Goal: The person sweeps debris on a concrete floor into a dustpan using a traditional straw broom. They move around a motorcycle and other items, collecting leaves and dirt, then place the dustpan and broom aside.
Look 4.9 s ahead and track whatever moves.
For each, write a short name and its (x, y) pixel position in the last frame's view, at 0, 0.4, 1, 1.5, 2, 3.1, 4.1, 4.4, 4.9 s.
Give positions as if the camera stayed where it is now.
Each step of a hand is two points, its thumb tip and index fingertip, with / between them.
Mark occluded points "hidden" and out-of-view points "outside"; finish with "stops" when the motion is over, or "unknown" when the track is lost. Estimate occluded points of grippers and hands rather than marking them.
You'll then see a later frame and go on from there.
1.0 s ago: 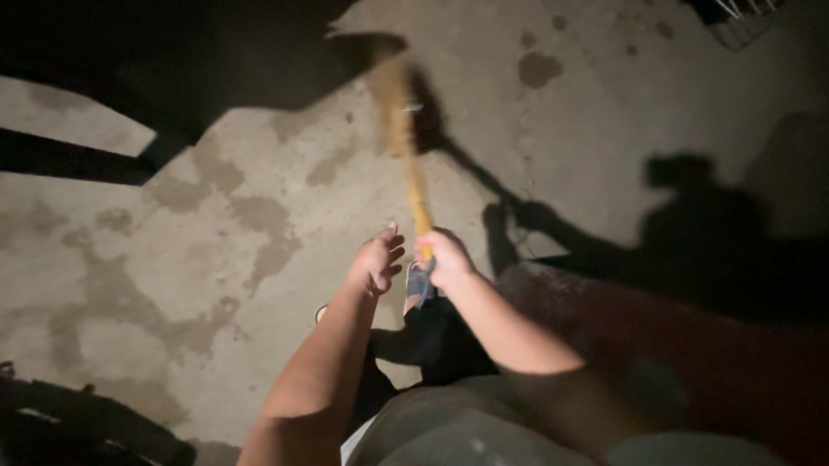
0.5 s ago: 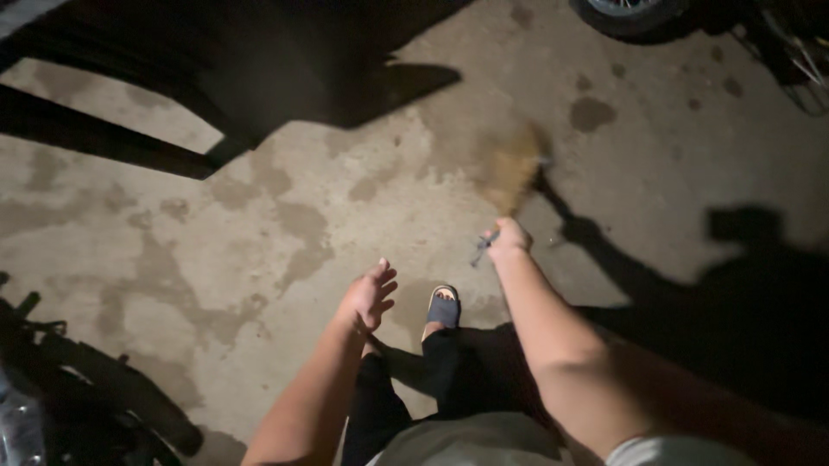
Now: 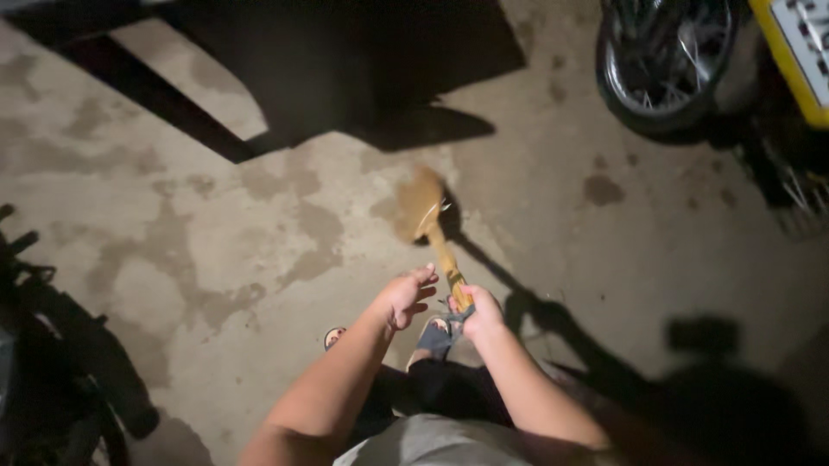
straw broom: (431, 227) (513, 278) (278, 186) (59, 266) outside outside outside outside outside
left hand: (430, 267)/(435, 271) (354, 261)/(365, 265) (219, 256)/(237, 246) (124, 261)/(146, 248) (55, 175)/(76, 168) outside outside outside outside
right hand: (463, 287)/(459, 287) (481, 273)/(479, 274) (310, 210)/(310, 214) (141, 250)/(141, 262) (39, 172)/(37, 173) outside outside outside outside

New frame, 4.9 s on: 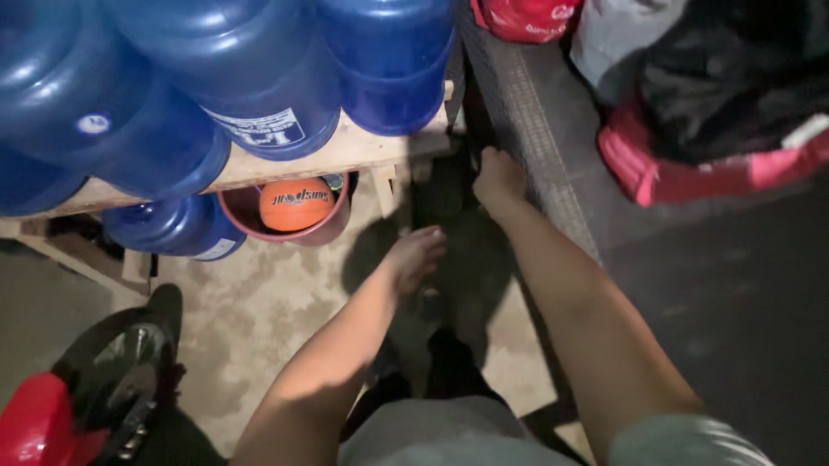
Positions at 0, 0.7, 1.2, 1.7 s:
straw broom: (468, 197) (450, 87) (458, 83) (458, 83)
left hand: (437, 235)/(439, 227) (433, 183)/(433, 182) (421, 165)/(423, 160) (381, 219)/(388, 208)
right hand: (488, 173)/(487, 163) (463, 77)/(462, 82) (452, 127)/(459, 103) (439, 203)/(448, 179)

